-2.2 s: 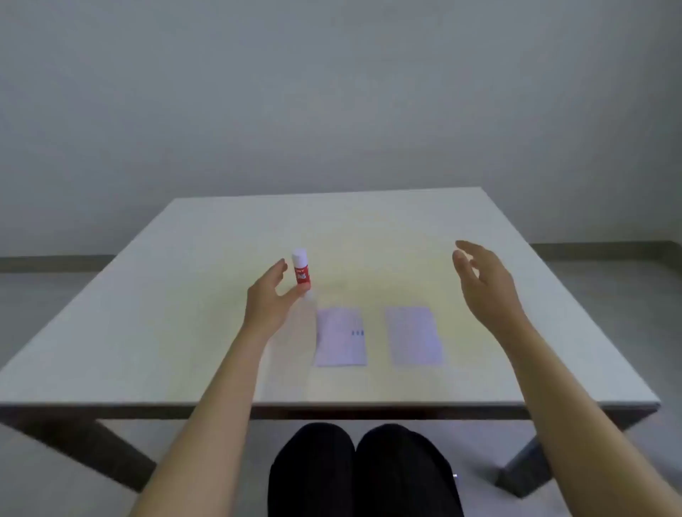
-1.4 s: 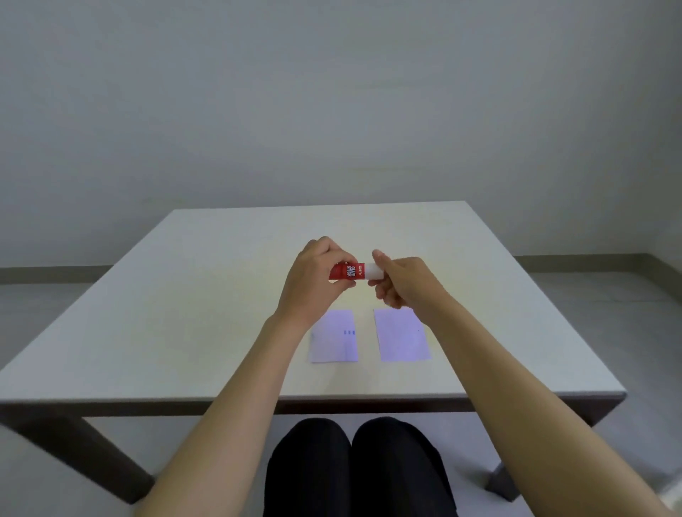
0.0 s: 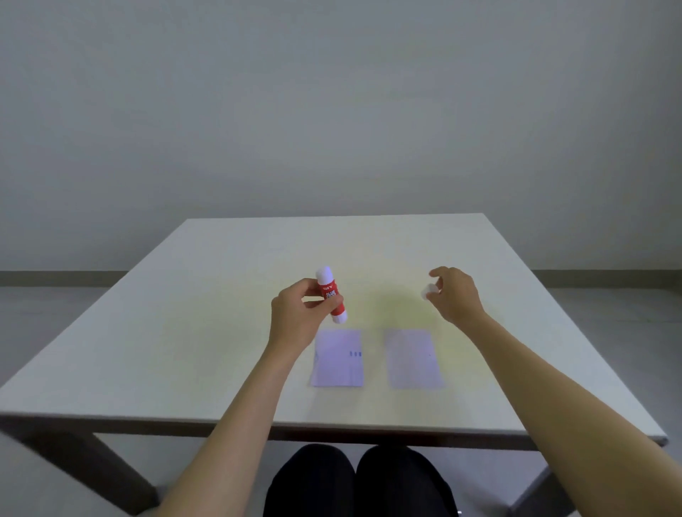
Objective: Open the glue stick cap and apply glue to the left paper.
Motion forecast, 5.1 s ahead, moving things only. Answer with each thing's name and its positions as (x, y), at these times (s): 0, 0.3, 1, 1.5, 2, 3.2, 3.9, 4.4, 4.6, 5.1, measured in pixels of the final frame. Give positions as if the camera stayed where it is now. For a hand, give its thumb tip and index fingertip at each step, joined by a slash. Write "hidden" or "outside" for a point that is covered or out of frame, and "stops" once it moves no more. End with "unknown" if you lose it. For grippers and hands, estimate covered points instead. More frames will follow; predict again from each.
red and white glue stick: (331, 294) (333, 287) (352, 281) (350, 279) (355, 272) (379, 311) (343, 333) (364, 320) (346, 350) (380, 336)
left hand: (336, 296)/(334, 294) (336, 286)/(337, 281) (357, 277)/(349, 281) (359, 276)/(351, 278) (367, 271)/(359, 271) (326, 365)/(327, 321) (330, 377)/(328, 321) stops
right hand: (432, 288)/(432, 277) (427, 303)/(435, 269) (381, 269)/(370, 305) (376, 275)/(368, 288) (382, 268)/(376, 296) (366, 309)/(364, 310) (329, 343)/(328, 341) (349, 327)/(347, 325) (328, 360)/(325, 356) (361, 344)/(357, 341)

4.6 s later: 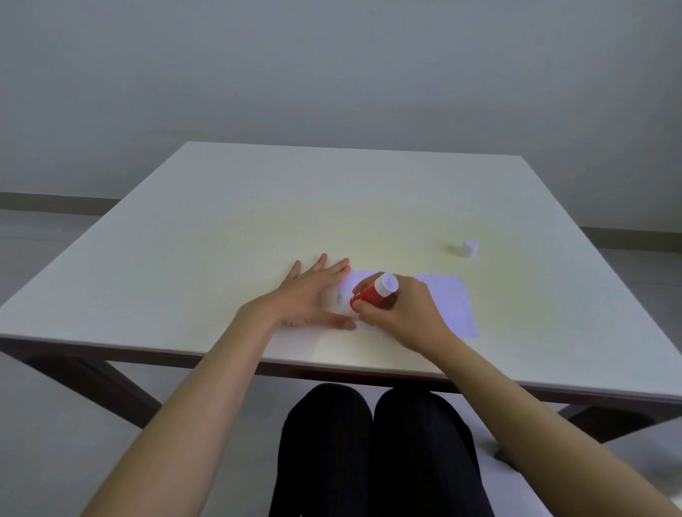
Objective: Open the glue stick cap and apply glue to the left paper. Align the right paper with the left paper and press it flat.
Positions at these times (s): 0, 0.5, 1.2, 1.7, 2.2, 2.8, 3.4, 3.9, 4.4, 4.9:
red and white glue stick: (373, 293) (412, 281) (430, 289) (388, 261) (405, 286) (427, 300) (349, 229) (315, 235) stops
paper slip with printed text: (356, 291) (356, 291) (356, 291) (356, 291) (356, 291) (356, 291) (356, 291) (356, 291) (361, 312) (457, 232)
left hand: (356, 325)/(350, 261) (353, 324)/(349, 262) (353, 326)/(350, 264) (352, 326)/(350, 262) (354, 326)/(349, 262) (366, 281)/(362, 239) (347, 226)/(349, 221) (316, 231)/(320, 228) (316, 232)/(321, 226) (370, 244)/(376, 248)
right hand: (357, 302)/(354, 298) (393, 287)/(390, 284) (412, 299)/(410, 298) (376, 267)/(372, 267) (390, 288)/(387, 283) (437, 300)/(423, 297) (423, 311)/(410, 302) (332, 326)/(349, 300) (360, 341)/(363, 350) (475, 275)/(479, 273)

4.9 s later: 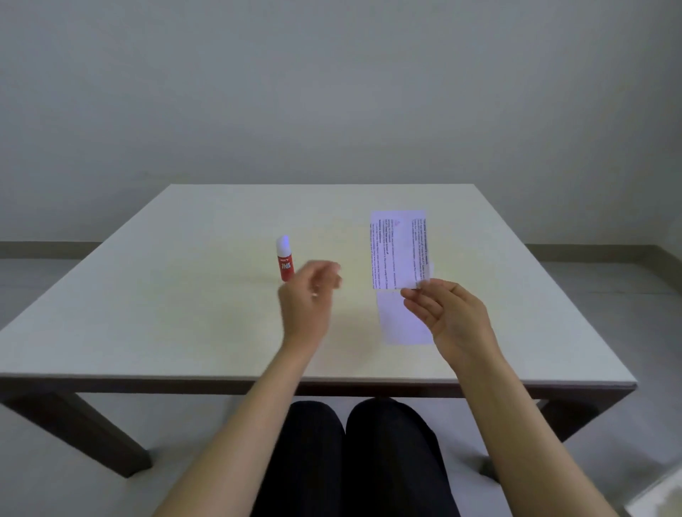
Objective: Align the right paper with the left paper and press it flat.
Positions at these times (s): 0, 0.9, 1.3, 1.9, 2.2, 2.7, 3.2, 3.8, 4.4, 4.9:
paper slip with printed text: (400, 249) (406, 303) (408, 309) (407, 317) (389, 318) (370, 312) stops
left hand: (330, 265)/(337, 269) (378, 310)/(384, 317) (379, 314)/(380, 323) (382, 316)/(381, 298) (378, 326)/(377, 293) (365, 341)/(358, 289) stops
right hand: (422, 286)/(424, 284) (432, 327)/(435, 335) (430, 335)/(441, 344) (424, 332)/(412, 309) (407, 333)/(397, 304) (360, 340)/(355, 313) (366, 308)/(367, 281) (354, 352)/(356, 308) (370, 336)/(370, 298) (348, 355)/(348, 313)

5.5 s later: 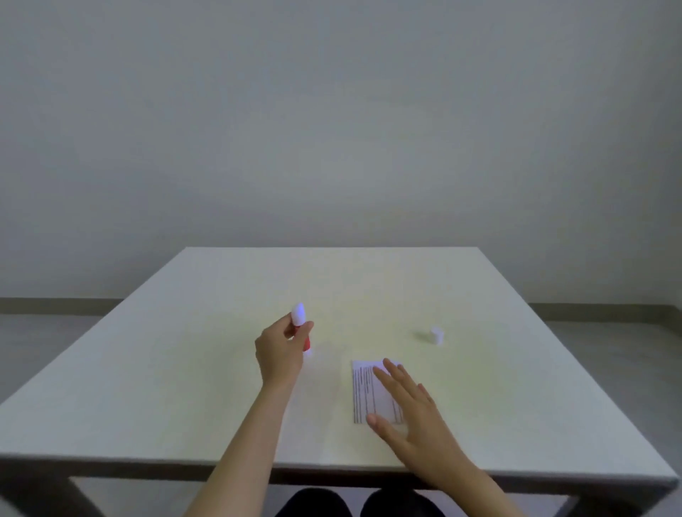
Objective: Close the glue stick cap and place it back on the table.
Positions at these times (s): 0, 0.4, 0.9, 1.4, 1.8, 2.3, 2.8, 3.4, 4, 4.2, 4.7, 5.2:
red and white glue stick: (302, 329) (351, 320) (353, 325) (350, 320) (353, 324) (359, 316) (335, 315) (359, 328) (351, 327) (345, 339) (324, 322) (321, 324)
white glue stick cap: (437, 336) (437, 336) (437, 336) (437, 336) (437, 336) (437, 336) (418, 325) (386, 307) (372, 317) (371, 335) (324, 305) (321, 307)
left hand: (305, 322)/(303, 344) (358, 310)/(359, 314) (359, 314)/(359, 316) (357, 308)/(358, 311) (355, 308)/(356, 312) (360, 289)/(352, 315) (341, 318)/(343, 309) (362, 329)/(370, 315) (356, 331)/(361, 314) (353, 340)/(360, 322) (329, 327)/(323, 320) (327, 330)/(321, 324)
right hand: (366, 412)/(371, 362) (372, 322)/(344, 351) (359, 340)/(364, 346) (366, 331)/(363, 347) (362, 352)/(378, 348) (372, 339)/(384, 344) (397, 323)/(413, 298) (385, 309)/(375, 294) (375, 304)/(368, 312) (366, 317)/(387, 332) (397, 337)/(388, 362) (397, 367)/(397, 324)

